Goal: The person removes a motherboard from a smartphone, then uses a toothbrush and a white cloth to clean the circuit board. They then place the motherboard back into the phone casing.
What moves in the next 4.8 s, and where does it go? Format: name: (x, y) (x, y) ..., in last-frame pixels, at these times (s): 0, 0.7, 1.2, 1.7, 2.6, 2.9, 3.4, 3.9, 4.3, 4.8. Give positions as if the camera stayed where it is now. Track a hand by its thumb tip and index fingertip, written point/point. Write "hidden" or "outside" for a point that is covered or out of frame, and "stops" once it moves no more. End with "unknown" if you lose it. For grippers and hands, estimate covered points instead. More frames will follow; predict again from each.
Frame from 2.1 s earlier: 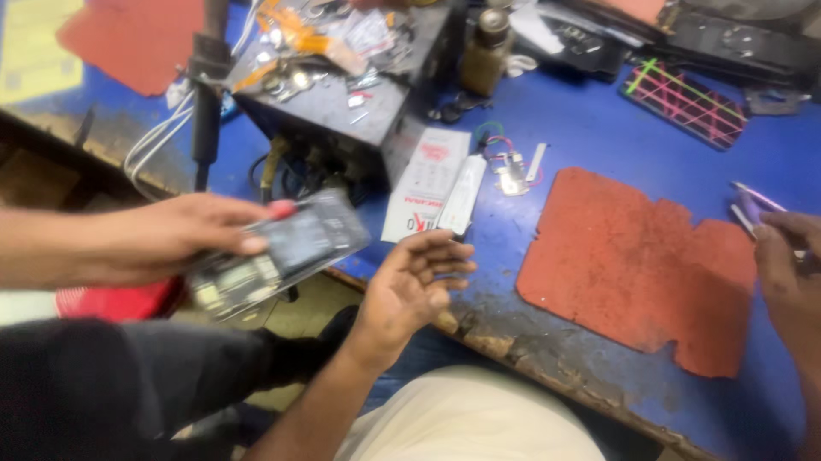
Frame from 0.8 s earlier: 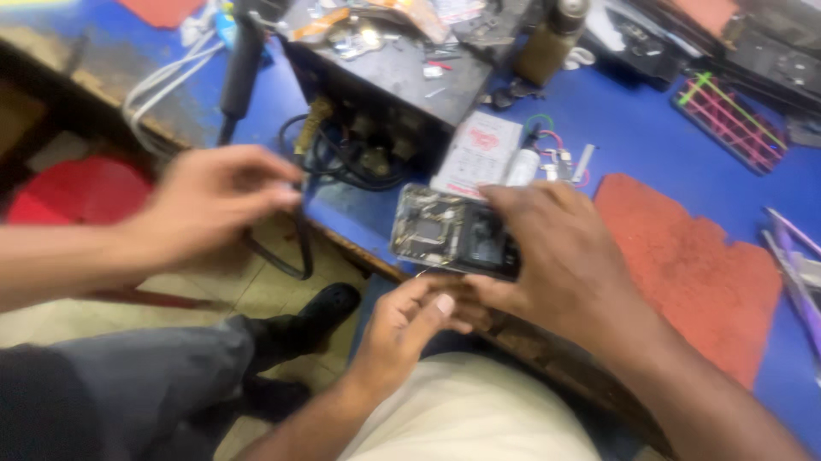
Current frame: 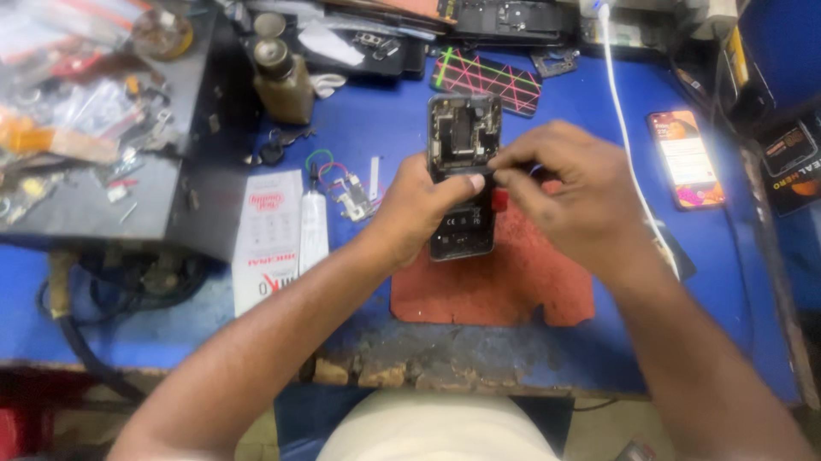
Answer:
opened smartphone casing: (463, 177) (490, 165) (492, 171) (492, 174) (495, 180) (496, 186) stops
phone motherboard: (463, 134) (494, 128) (497, 134) (496, 138) (499, 145) (503, 153) (503, 150) (510, 154) stops
left hand: (478, 179)/(490, 165) (494, 191)/(499, 183) (496, 195)/(500, 189) (495, 200)/(497, 192) (493, 210)/(499, 194) (490, 218)/(494, 203) (489, 216)/(497, 199) (493, 220)/(498, 206) (493, 222)/(500, 205) (495, 221)/(500, 199)
right hand: (505, 174)/(505, 160) (514, 179)/(516, 162) (512, 185)/(517, 166) (505, 190)/(514, 171) (496, 195)/(500, 173) (499, 201)/(504, 180) (494, 198)/(497, 176) (497, 203)/(501, 183) (496, 202)/(497, 181) (512, 192)/(518, 173)

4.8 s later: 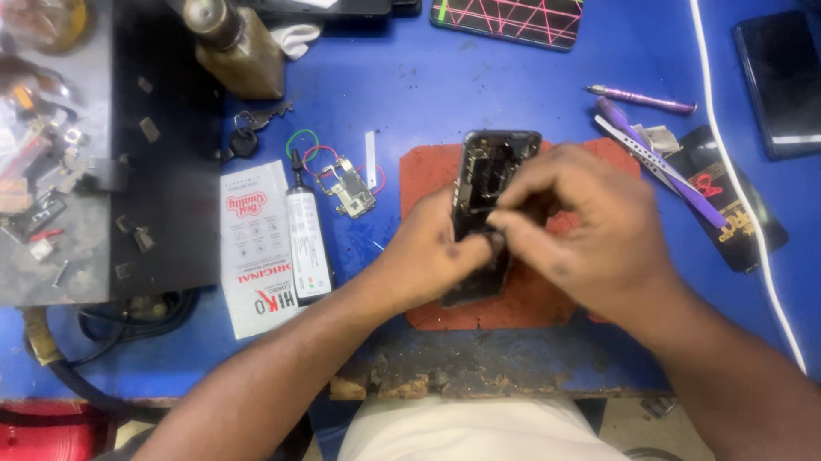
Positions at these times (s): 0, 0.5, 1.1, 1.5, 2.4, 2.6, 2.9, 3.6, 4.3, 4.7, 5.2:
opened smartphone casing: (488, 215) (481, 173) (473, 179) (469, 197) (474, 200) (473, 200) (464, 200) (459, 198) (447, 223) stops
phone motherboard: (494, 175) (487, 167) (482, 187) (480, 171) (550, 114) (549, 150) (559, 172) (549, 195) (498, 156) (499, 163) (500, 167)
left hand: (491, 242)/(496, 213) (473, 214)/(486, 120) (468, 212)/(485, 141) (486, 212)/(490, 174) (487, 213)/(486, 175) (488, 212)/(482, 167) (475, 199)/(457, 124) (464, 157)/(451, 117) (461, 158)/(459, 140) (460, 165)/(460, 145) (462, 169)/(460, 145)
right hand: (502, 218)/(507, 197) (516, 215)/(501, 165) (510, 201)/(518, 169) (536, 168)/(527, 151) (590, 118)/(613, 99) (599, 119)/(622, 122) (597, 135)/(625, 131) (572, 157)/(600, 151) (554, 139)/(547, 120) stops

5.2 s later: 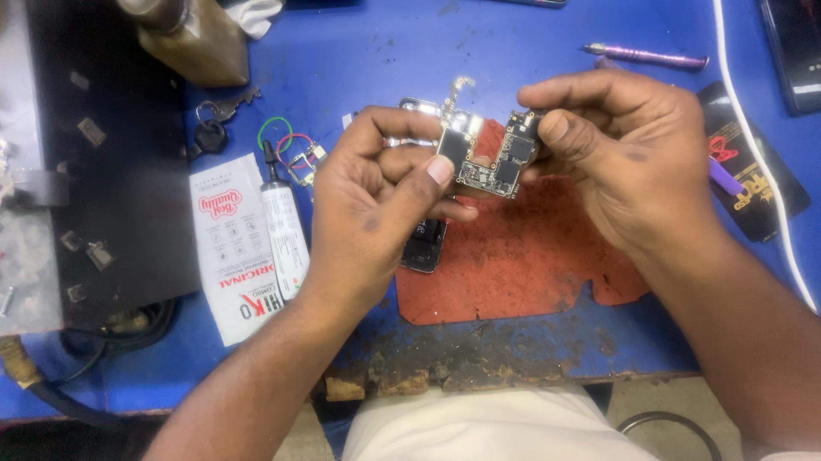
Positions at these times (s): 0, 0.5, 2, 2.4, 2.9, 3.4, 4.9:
phone motherboard: (485, 154) (485, 156) (484, 157) (484, 159) (482, 160) (481, 161) (482, 202)
left hand: (439, 161)/(436, 130) (440, 164)/(439, 134) (437, 162)/(436, 135) (436, 164)/(436, 134) (434, 166)/(435, 134) (434, 168)/(433, 139) (459, 194)/(475, 163)
right hand: (546, 116)/(532, 95) (545, 122)/(533, 99) (543, 129)/(531, 105) (542, 127)/(530, 104) (541, 128)/(527, 109) (539, 126)/(523, 107) outside

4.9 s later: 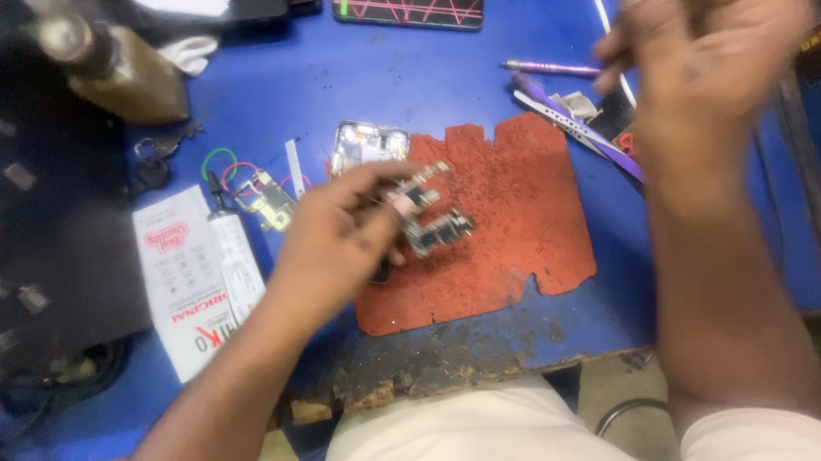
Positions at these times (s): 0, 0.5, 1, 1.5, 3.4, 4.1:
phone motherboard: (430, 211) (439, 250) (419, 243) stops
purple toothbrush: (584, 131) (535, 80) (461, 71) (315, 52) (11, 8) hidden
left hand: (404, 204)/(418, 175) (425, 225)/(432, 217) (387, 212)/(389, 215) (392, 211)/(392, 194) (371, 191)/(374, 169) (363, 185)/(366, 175)
right hand: outside (542, 86)/(561, 71) outside (336, 61)/(303, 36) outside outside

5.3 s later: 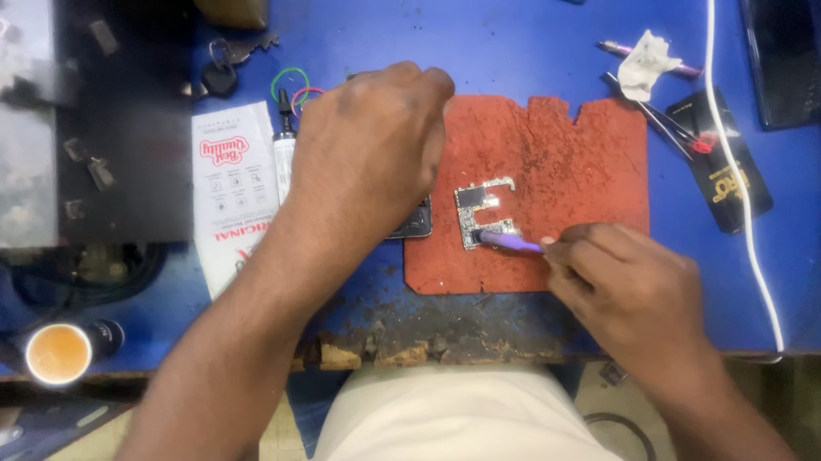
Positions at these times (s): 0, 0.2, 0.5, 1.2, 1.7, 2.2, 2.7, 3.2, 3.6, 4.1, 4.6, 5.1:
purple toothbrush: (545, 248) (538, 243) (546, 237) (535, 233) (538, 229) (535, 231) (535, 259) (527, 259) (516, 238) (505, 232) stops
left hand: (431, 98)/(433, 97) (433, 97)/(438, 93) (437, 101)/(441, 97) (439, 108)/(443, 103) (441, 110)/(445, 105) (440, 117)/(447, 104) (442, 119)/(451, 108) (444, 122)/(462, 101) (451, 118)/(469, 97) (461, 129)/(482, 102) (459, 120)/(478, 99) (454, 117)/(475, 93)
right hand: (537, 253)/(542, 248) (539, 255)/(551, 252) (541, 243)/(548, 238) (536, 242)/(541, 239) (534, 233)/(540, 235) (536, 242)/(548, 242) (541, 278)/(544, 264) (532, 276)/(530, 251) (544, 292)/(525, 249) (539, 300)/(521, 237) (535, 302)/(513, 232) (532, 305)/(520, 238)

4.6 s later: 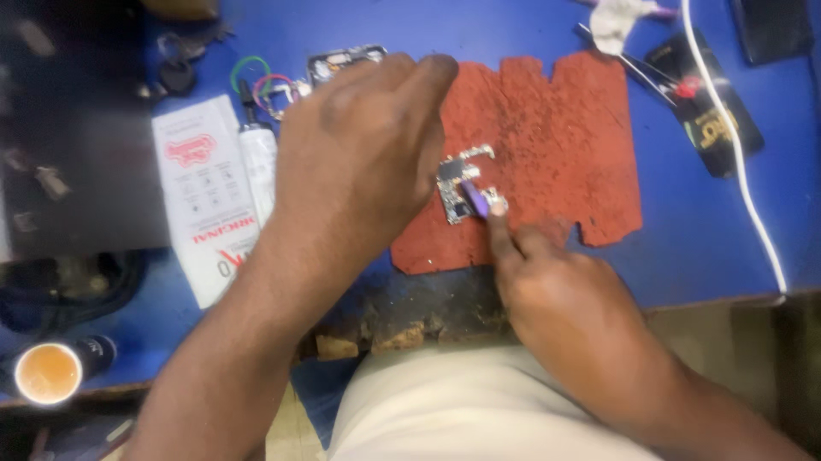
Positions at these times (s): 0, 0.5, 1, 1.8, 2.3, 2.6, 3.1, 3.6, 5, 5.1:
purple toothbrush: (490, 220) (496, 223) (495, 240) (490, 234) (485, 222) (483, 242) (513, 223) (544, 197) (551, 209) (537, 209)
left hand: (425, 113)/(441, 89) (419, 110)/(436, 83) (412, 109)/(430, 82) (414, 118)/(428, 91) (422, 122)/(440, 82) (417, 122)/(431, 87) (411, 124)/(424, 92) (410, 126)/(416, 97) stops
right hand: (526, 288)/(497, 220) (525, 291)/(506, 224) (514, 286)/(506, 222) (513, 290)/(506, 224) (526, 286)/(501, 217) (510, 302)/(494, 229) (574, 261)/(520, 213) (532, 226)/(493, 200) (521, 221)/(496, 203) (518, 229)/(490, 209)

